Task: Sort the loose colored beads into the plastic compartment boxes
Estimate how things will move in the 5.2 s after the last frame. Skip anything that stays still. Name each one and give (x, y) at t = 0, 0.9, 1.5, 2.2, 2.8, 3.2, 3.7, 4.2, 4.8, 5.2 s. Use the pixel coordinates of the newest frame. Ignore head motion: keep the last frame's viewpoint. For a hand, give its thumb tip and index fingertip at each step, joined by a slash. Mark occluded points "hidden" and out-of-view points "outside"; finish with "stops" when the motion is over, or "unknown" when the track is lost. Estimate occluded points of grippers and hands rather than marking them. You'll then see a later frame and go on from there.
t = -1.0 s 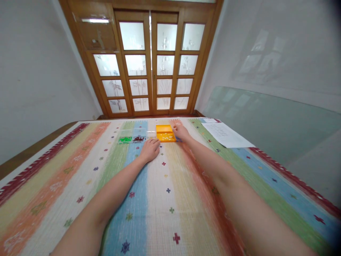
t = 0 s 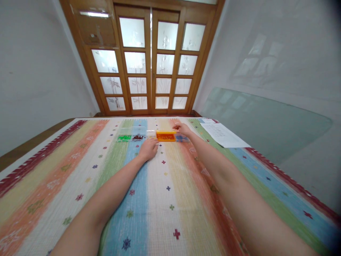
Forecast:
yellow plastic box with cartoon lid: hidden (166, 134) (166, 134) (166, 134) (166, 134) (166, 134) (166, 134) (173, 133) (189, 131) (190, 131)
clear box of green beads: (125, 138) (125, 138) (125, 138) (124, 138) (124, 137) (124, 138) (123, 138) (134, 136) (153, 133) (153, 133)
clear box of dark red beads: (139, 137) (139, 137) (139, 137) (140, 136) (139, 139) (139, 138) (139, 138) (148, 137) (165, 133) (165, 134)
small clear box for white beads: (151, 134) (153, 136) (151, 136) (152, 137) (152, 137) (152, 137) (152, 137) (159, 135) (176, 133) (176, 133)
clear box for blue beads: (181, 137) (181, 137) (181, 137) (181, 137) (181, 137) (181, 137) (184, 137) (188, 135) (203, 133) (206, 133)
bunch of blue beads: (180, 138) (180, 138) (180, 138) (180, 138) (180, 138) (180, 138) (184, 137) (191, 136) (199, 135) (205, 134)
left hand: (157, 146)/(160, 144) (154, 140)/(156, 132) (153, 146)/(156, 140) (141, 139)/(141, 132) (141, 147)/(141, 137) unknown

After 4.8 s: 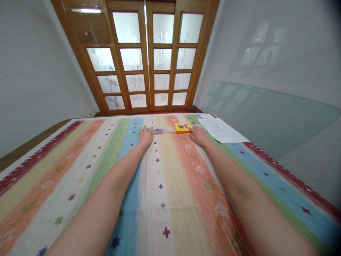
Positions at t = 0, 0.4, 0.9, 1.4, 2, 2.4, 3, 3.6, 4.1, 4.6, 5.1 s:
left hand: (156, 134)/(153, 126) (153, 143)/(152, 134) (151, 153)/(151, 143) (152, 155)/(151, 143) stops
right hand: (190, 135)/(189, 128) (183, 139)/(182, 132) (155, 152)/(154, 143) (153, 156)/(152, 144) stops

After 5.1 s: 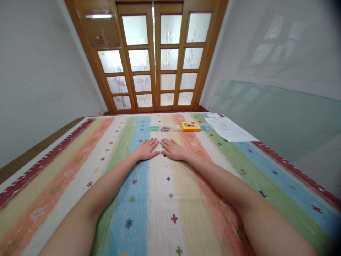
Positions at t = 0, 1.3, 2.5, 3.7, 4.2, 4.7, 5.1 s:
yellow plastic box with cartoon lid: (191, 126) (190, 125) (163, 131) stops
clear box of green beads: (155, 129) (156, 128) (126, 134) stops
clear box of dark red beads: (166, 129) (166, 128) (138, 133) stops
small clear box for white beads: (176, 128) (177, 128) (149, 133) (147, 133) (147, 133) (147, 133) hidden
clear box for blue beads: (206, 127) (205, 125) (179, 131) (156, 143) (154, 145) (155, 143) (155, 140)
bunch of blue beads: (206, 128) hidden hidden (156, 143) (154, 145) (155, 143) (155, 140)
left hand: (160, 153)/(160, 142) (161, 135)/(159, 127) (130, 135)/(130, 132) (155, 148)/(155, 136) (156, 151)/(156, 140) (152, 149)/(153, 133) (152, 143)/(150, 132)
right hand: (161, 152)/(160, 143) (197, 126)/(199, 124) (166, 135)/(169, 130) (159, 148)/(157, 140) (158, 149)/(155, 143) (162, 144)/(158, 139) (162, 139)/(158, 135)

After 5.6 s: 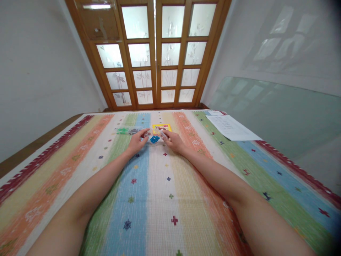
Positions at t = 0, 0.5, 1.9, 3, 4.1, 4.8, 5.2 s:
clear box for blue beads: (155, 137) (155, 136) (156, 140) (156, 138) (156, 139) (157, 138) (161, 133)
bunch of blue beads: (155, 139) (157, 148) stops
left hand: (148, 138)/(149, 129) (148, 138)/(152, 131) (155, 137)/(154, 130) unknown
right hand: (163, 137)/(159, 132) (162, 138)/(158, 135) (158, 152)/(155, 132) (161, 142)/(156, 135) (160, 143)/(156, 137) (160, 143)/(157, 137) (165, 136)/(163, 130)

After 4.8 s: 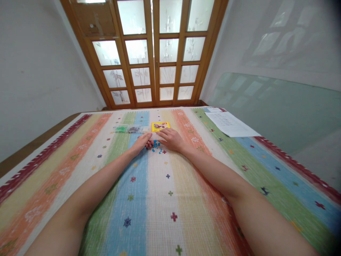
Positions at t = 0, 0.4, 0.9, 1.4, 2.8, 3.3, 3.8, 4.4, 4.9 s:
clear box for blue beads: (156, 136) (159, 130) (180, 127) stops
left hand: (153, 133)/(153, 140) (153, 135)/(154, 132) (151, 138)/(153, 135) (154, 142)/(154, 133) (148, 137)/(150, 132) (148, 138)/(150, 133) (145, 133)/(146, 131) (141, 133)/(142, 133) (141, 133)/(145, 131)
right hand: (159, 141)/(156, 135) (164, 134)/(161, 128) (176, 130)/(175, 125) (167, 134)/(165, 130) (161, 139)/(162, 127) (169, 128)/(168, 131) (170, 122)/(168, 127) (166, 128)/(163, 126) (164, 132)/(164, 122)

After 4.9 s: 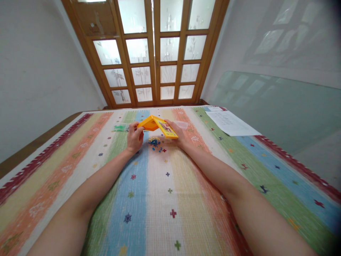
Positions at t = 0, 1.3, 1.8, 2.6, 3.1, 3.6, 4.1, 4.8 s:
small clear box for white beads: (144, 128) (144, 128) (144, 128) (144, 128) (144, 128) (144, 128) (144, 128) (159, 134)
left hand: (142, 132)/(145, 130) (147, 129)/(149, 126) (148, 132)/(149, 126) (158, 144)/(160, 135) (162, 148)/(165, 138) (162, 156)/(168, 142) (149, 135)/(149, 138) (151, 143)/(153, 139)
right hand: (164, 131)/(165, 121) (161, 134)/(161, 122) (163, 133)/(161, 128) (162, 130)/(161, 126) (163, 135)/(159, 125) (169, 129)/(164, 123) (150, 129)/(148, 123) (165, 136)/(163, 131)

